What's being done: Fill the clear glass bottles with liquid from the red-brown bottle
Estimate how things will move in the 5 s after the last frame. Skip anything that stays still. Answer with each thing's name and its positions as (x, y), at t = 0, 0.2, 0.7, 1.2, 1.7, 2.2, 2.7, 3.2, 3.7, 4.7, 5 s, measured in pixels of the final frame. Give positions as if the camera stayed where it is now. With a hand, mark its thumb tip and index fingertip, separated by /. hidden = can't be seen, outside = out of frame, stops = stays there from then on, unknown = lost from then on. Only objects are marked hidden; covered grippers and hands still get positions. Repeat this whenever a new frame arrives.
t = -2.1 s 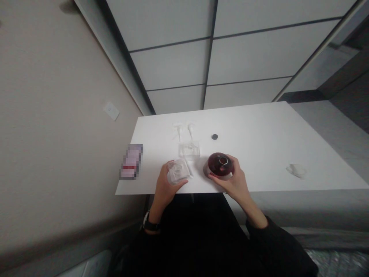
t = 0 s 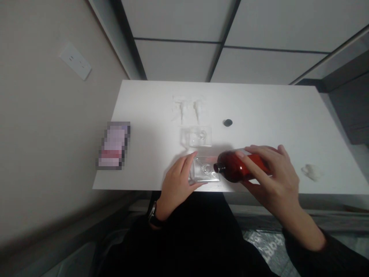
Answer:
red-brown bottle: (245, 165) (245, 165) (247, 165) (255, 162) (261, 162) (266, 160) (269, 160) (272, 159) (274, 159) (275, 156) (271, 156)
right hand: (241, 166)/(237, 151) (241, 166)/(237, 151) (242, 166)/(237, 151) (248, 165)/(244, 151) (253, 165)/(249, 151) (260, 163)/(254, 152) (262, 164)/(255, 153) (264, 163)/(257, 153) (266, 163)/(256, 154) (267, 163)/(251, 157) (266, 162)/(247, 156)

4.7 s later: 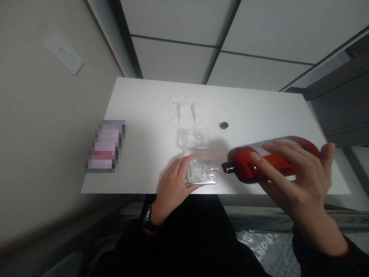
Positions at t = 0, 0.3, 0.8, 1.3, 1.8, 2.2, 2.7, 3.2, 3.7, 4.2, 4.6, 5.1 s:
red-brown bottle: (270, 159) (267, 159) (240, 169) (286, 193) (293, 195) (278, 172) (250, 154) (247, 152) (252, 150) (256, 149) stops
clear square glass bottle: (202, 172) (202, 170) (204, 172) (172, 159) (186, 142) (207, 156) (205, 153) stops
left hand: (202, 184)/(194, 156) (201, 184)/(194, 156) (196, 181)/(190, 157) (166, 163)/(158, 143) (178, 151)/(181, 119) (195, 160)/(199, 137) (201, 169)/(203, 139) stops
right hand: (262, 166)/(248, 160) (261, 165)/(245, 159) (236, 171)/(246, 152) (264, 194)/(310, 176) (272, 195)/(312, 178) (262, 176)/(295, 155) (244, 159)/(257, 137) (241, 155)/(245, 137) (245, 154)/(244, 139) (248, 153)/(249, 136) (249, 152)/(250, 136) (251, 152)/(248, 137)

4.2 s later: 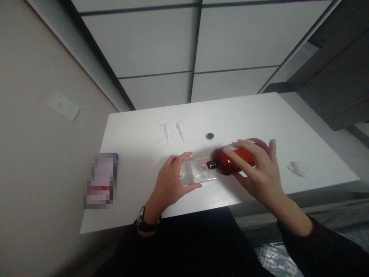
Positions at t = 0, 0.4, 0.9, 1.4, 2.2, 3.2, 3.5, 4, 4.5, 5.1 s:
red-brown bottle: (237, 157) (237, 156) (238, 155) (240, 154) (248, 151) (251, 151) stops
left hand: (199, 184)/(193, 155) (198, 185)/(192, 155) (197, 184)/(192, 156) (198, 184)/(193, 155) (179, 186)/(165, 153) (142, 176)/(141, 196) (143, 177)/(142, 196) (145, 175)/(145, 196) stops
right hand: (234, 161)/(224, 147) (235, 160)/(223, 148) (237, 159)/(223, 149) (238, 158)/(222, 148) (243, 155)/(226, 147) (247, 154)/(228, 145) stops

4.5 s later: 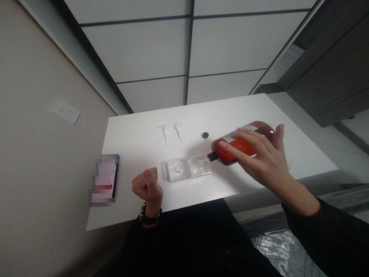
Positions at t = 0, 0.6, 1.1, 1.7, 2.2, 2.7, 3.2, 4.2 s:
red-brown bottle: (243, 143) (241, 144) (239, 143) (234, 144) (229, 146) (226, 148) (229, 153) (226, 157)
left hand: (149, 170)/(148, 189) (149, 169)/(147, 190) (150, 170)/(149, 190) (150, 170)/(149, 190) (149, 170)/(150, 190) (150, 167)/(150, 187) (154, 164)/(157, 156) (158, 165)/(162, 159)
right hand: (239, 149)/(220, 143) (239, 149)/(218, 144) (236, 149)/(214, 144) (234, 150)/(211, 147) (236, 150)/(208, 148) (228, 152)/(203, 151) (226, 150)/(201, 150) (211, 152)/(197, 152)

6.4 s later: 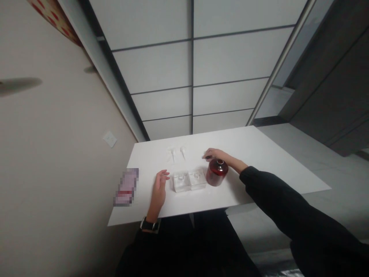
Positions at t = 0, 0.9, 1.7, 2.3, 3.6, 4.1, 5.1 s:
small black bottle cap: (208, 158) (224, 157) (217, 162) stops
white pump dispenser top: (173, 154) (173, 154) (173, 154) (173, 154) (176, 168) (179, 174) (179, 174)
left hand: (163, 174)/(166, 171) (165, 174)/(166, 171) (166, 174)/(167, 171) (172, 159)/(170, 154) (180, 173)/(178, 164) (181, 178)/(177, 162) (186, 185)/(168, 159)
right hand: (205, 159)/(204, 157) (224, 160)/(219, 151) (216, 166)/(216, 156) (215, 164)/(213, 160) (189, 193)/(183, 181) stops

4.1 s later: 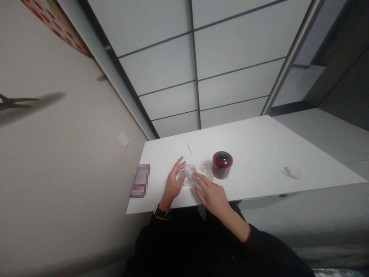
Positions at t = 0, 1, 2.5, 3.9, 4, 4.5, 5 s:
white pump dispenser top: (190, 147) (190, 147) (190, 147) (204, 163) (204, 165) (206, 163) (209, 162)
left hand: (188, 173)/(183, 158) (193, 179)/(175, 155) (185, 176)/(176, 153) (204, 167)/(207, 163) (205, 168)/(208, 166) (209, 172)/(211, 150) (217, 175)/(218, 149)
right hand: (196, 186)/(191, 176) (197, 185)/(190, 175) (197, 188)/(190, 177) (213, 184)/(205, 174) stops

